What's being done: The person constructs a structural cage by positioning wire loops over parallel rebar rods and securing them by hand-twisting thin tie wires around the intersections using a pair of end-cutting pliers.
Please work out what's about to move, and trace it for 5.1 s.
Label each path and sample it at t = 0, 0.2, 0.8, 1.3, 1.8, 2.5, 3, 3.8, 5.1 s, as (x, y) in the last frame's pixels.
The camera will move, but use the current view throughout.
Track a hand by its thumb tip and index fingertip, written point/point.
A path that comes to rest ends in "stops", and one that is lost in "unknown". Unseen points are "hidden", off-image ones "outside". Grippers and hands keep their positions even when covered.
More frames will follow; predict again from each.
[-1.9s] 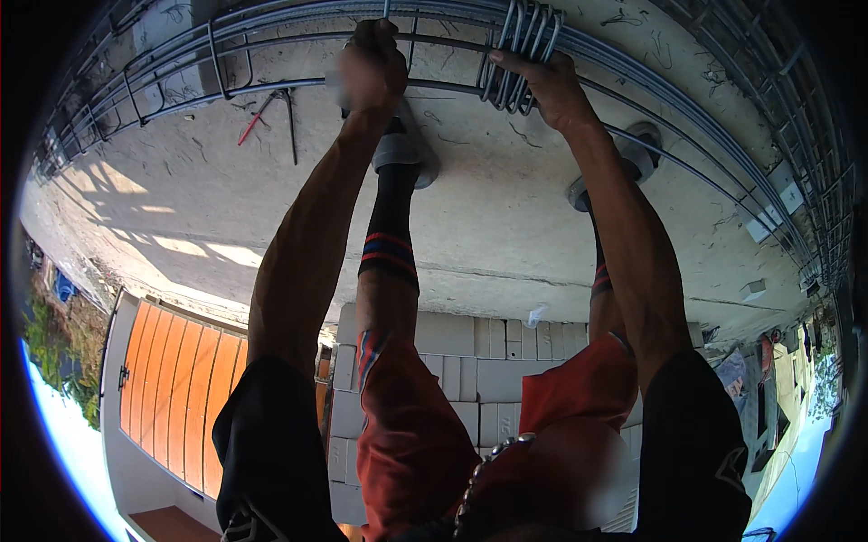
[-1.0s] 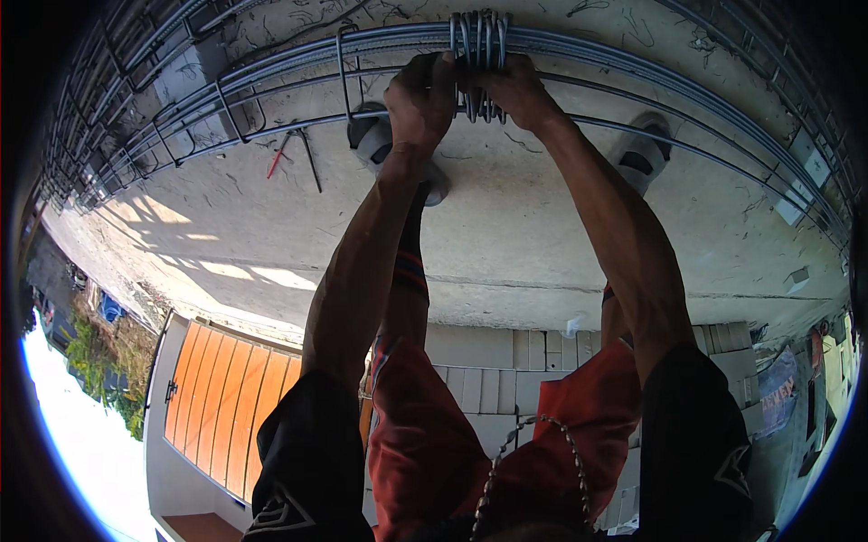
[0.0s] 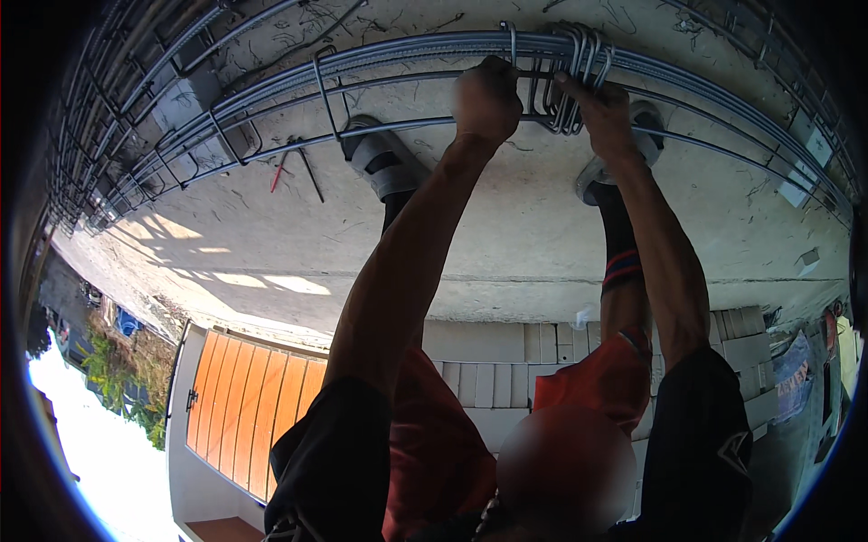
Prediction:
bunch of rectangular steel loops: (575, 79) (590, 79) (725, 128) (744, 126) (774, 139) (801, 172) (812, 181) (829, 197) (831, 185)
rectangular steel loop: (513, 68) (504, 70) (493, 69) (468, 69) (469, 70) (679, 106) stops
rectangular steel loop: hidden hidden hidden (647, 87) (647, 87) (708, 100) (705, 99) (760, 146) (760, 146)
bundle of long rebar rods: (637, 73) (637, 73) (637, 73) (637, 73) (637, 73) (637, 73) (637, 73) (637, 73) (758, 142)
left hand: (509, 71)/(509, 75) (512, 67)/(512, 71) (506, 69)/(503, 75) (481, 69)/(478, 72) (476, 72)/(461, 70) (741, 123)/(732, 114) (727, 115)/(719, 104) (784, 172)/(783, 166) (755, 141)/(743, 155)
right hand: (560, 77)/(555, 84) (586, 83)/(591, 94) (705, 113)/(693, 115) (691, 105)/(683, 107) (741, 135)/(736, 130) (764, 142)/(762, 135) (778, 152)/(773, 153) (797, 160)/(790, 167) (791, 170)/(787, 172)

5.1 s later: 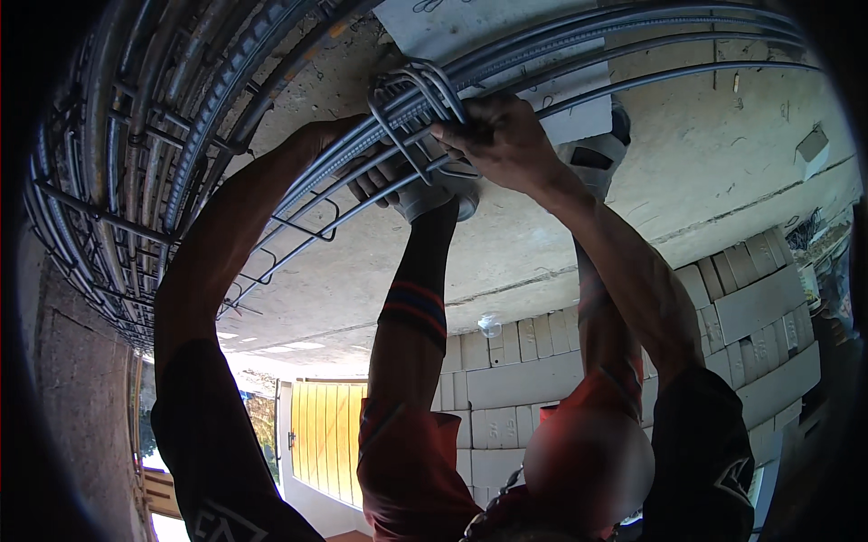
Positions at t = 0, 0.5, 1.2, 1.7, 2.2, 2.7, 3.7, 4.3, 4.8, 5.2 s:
bunch of rectangular steel loops: (420, 106) (689, 52) hidden hidden hidden hidden hidden hidden hidden hidden
rectangular steel loop: (399, 140) (384, 152) (402, 135) (396, 117) (413, 106) (453, 93) (468, 129) (457, 128) (444, 171) (444, 171)
bundle of long rebar rods: (495, 61) (496, 71) (479, 63) (448, 82) (462, 64) (490, 66) (496, 62) (460, 37) stops
single long rebar rod: hidden hidden (491, 145) (491, 145) (491, 145) (542, 137) (515, 126) (577, 102) hidden hidden
left hand: (403, 117)/(410, 149) (393, 112)/(402, 152) (379, 102)/(386, 148) (337, 177)/(306, 148) (363, 163)/(374, 158) (373, 181)/(377, 177) (395, 155)/(380, 153) (431, 166)/(369, 119) (450, 167)/(390, 120) (377, 297)/(365, 275)
right hand: (438, 125)/(448, 129) (702, 57)/(702, 67) (536, 184)/(533, 162) (393, 164)/(410, 151) (427, 142)/(433, 140) (454, 140)/(466, 145) (472, 152)/(484, 151) (472, 146)/(479, 120) (559, 59)/(523, 10) (569, 187)/(580, 149)

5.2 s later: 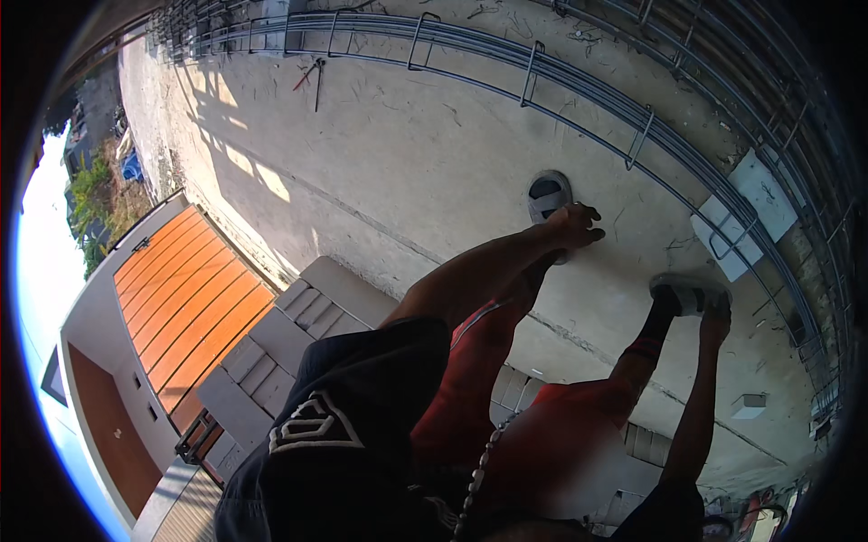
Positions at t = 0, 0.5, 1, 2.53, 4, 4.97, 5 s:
left hand: (578, 226)/(575, 207) (278, 303)/(266, 285) unknown
right hand: (692, 288)/(707, 278) (554, 402)/(560, 393) (478, 453)/(485, 452) unknown

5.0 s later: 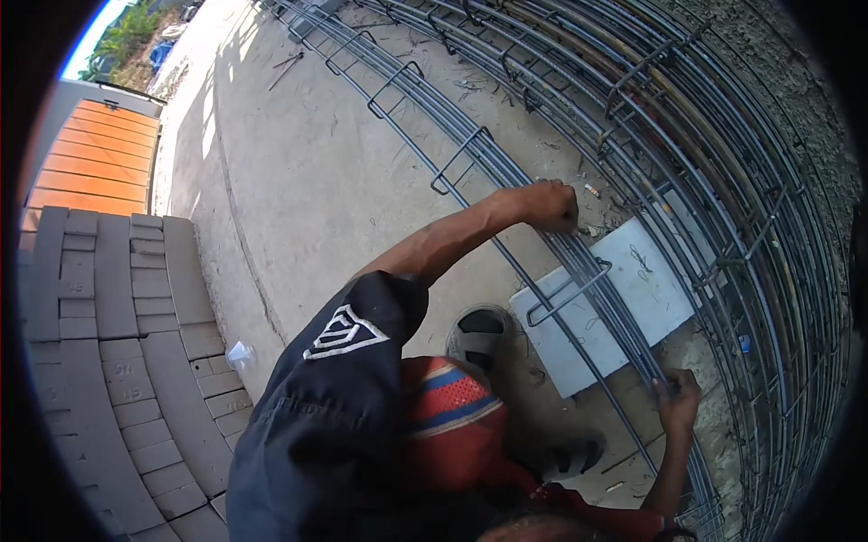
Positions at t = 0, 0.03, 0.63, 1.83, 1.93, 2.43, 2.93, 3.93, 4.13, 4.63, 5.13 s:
bundle of long rebar rods: (604, 298) (605, 301) (607, 314) (612, 338) (610, 336) (608, 334) (612, 335) (612, 322) (614, 319) (597, 296) (597, 303)
left hand: (569, 233)/(565, 225) (575, 234)/(569, 227) (554, 232)/(550, 223) (550, 216)/(544, 209) (551, 215)/(544, 209) (558, 223)/(557, 217) (558, 235)/(539, 209) (581, 259)/(565, 238) (580, 243)/(573, 217) (558, 305)/(530, 305) (486, 292)/(477, 280)
right hand: (660, 388)/(671, 382) (661, 387)/(672, 380) (629, 407)/(635, 396) (671, 407)/(678, 418) (669, 407)/(678, 419) (664, 407)/(669, 414) (667, 413)/(676, 420) (675, 414)/(681, 420) (679, 411)/(691, 418) (625, 315)/(629, 302) (630, 323)/(637, 311)

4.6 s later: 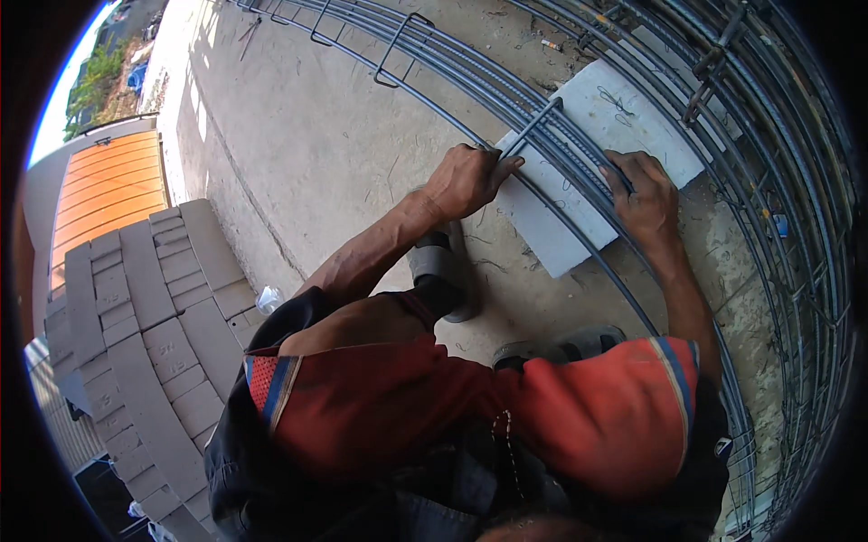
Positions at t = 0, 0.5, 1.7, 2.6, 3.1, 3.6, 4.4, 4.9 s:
red-handled end-cutting pliers: (251, 33) (251, 33) (251, 33) (251, 33) (264, 39) (299, 51) (371, 83) (391, 112)
bundle of thin tie wires: (713, 419) (713, 419) (713, 419) (713, 419) (713, 419) (713, 419) (701, 407) (656, 359)
left hand: (521, 166)/(494, 173) (444, 169)/(442, 161) (360, 93)/(357, 71) (281, 65)/(279, 63) (273, 45)/(271, 45) (298, 60)/(298, 62) (364, 93)/(361, 95) (383, 118)/(385, 118)
right hand: (611, 173)/(613, 156) (621, 184)/(626, 167) (406, 172)/(413, 165) (454, 285)/(464, 290) (296, 315)/(301, 323) (514, 378)/(519, 381) (703, 403)/(693, 413) (618, 371)/(604, 368)

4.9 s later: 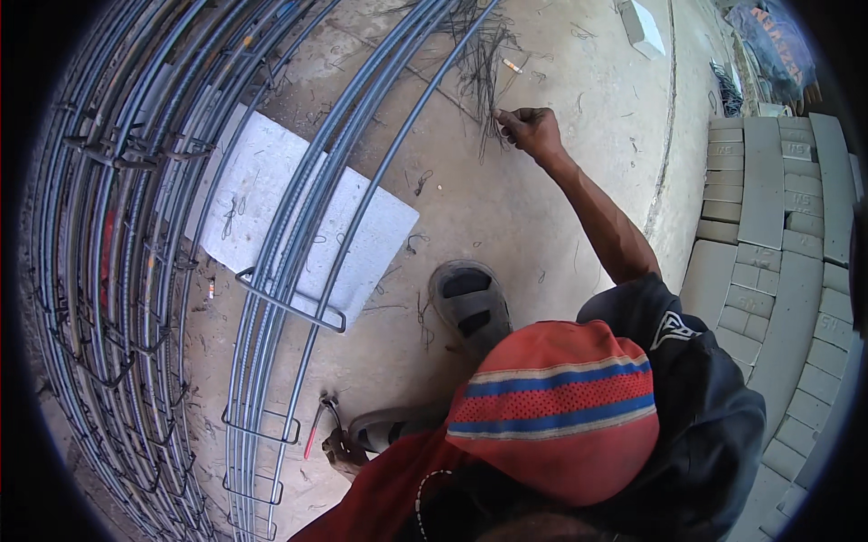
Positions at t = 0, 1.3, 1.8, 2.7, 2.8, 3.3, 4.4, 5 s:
single long rebar rod: (346, 244) (346, 244) (346, 244) (352, 247) (353, 252) (357, 256) (370, 262) (364, 274)
thin tie wire: (496, 119) (438, 349) (415, 349) (360, 262) (343, 256) (326, 265) (331, 264) (338, 277)
left hand: (337, 427)/(336, 425) (434, 397)/(427, 365) (399, 403)/(400, 380) (347, 361)/(304, 338) (335, 386)/(290, 360) (375, 319)/(325, 322) (353, 319)/(339, 335) (342, 329)/(335, 351)
right hand: (505, 110)/(509, 126) (485, 332)/(467, 336) (453, 327)/(452, 324) (383, 287)/(341, 255) (376, 272)/(336, 243) (372, 291)/(337, 252) (371, 259)/(357, 252) (369, 281)/(361, 272)

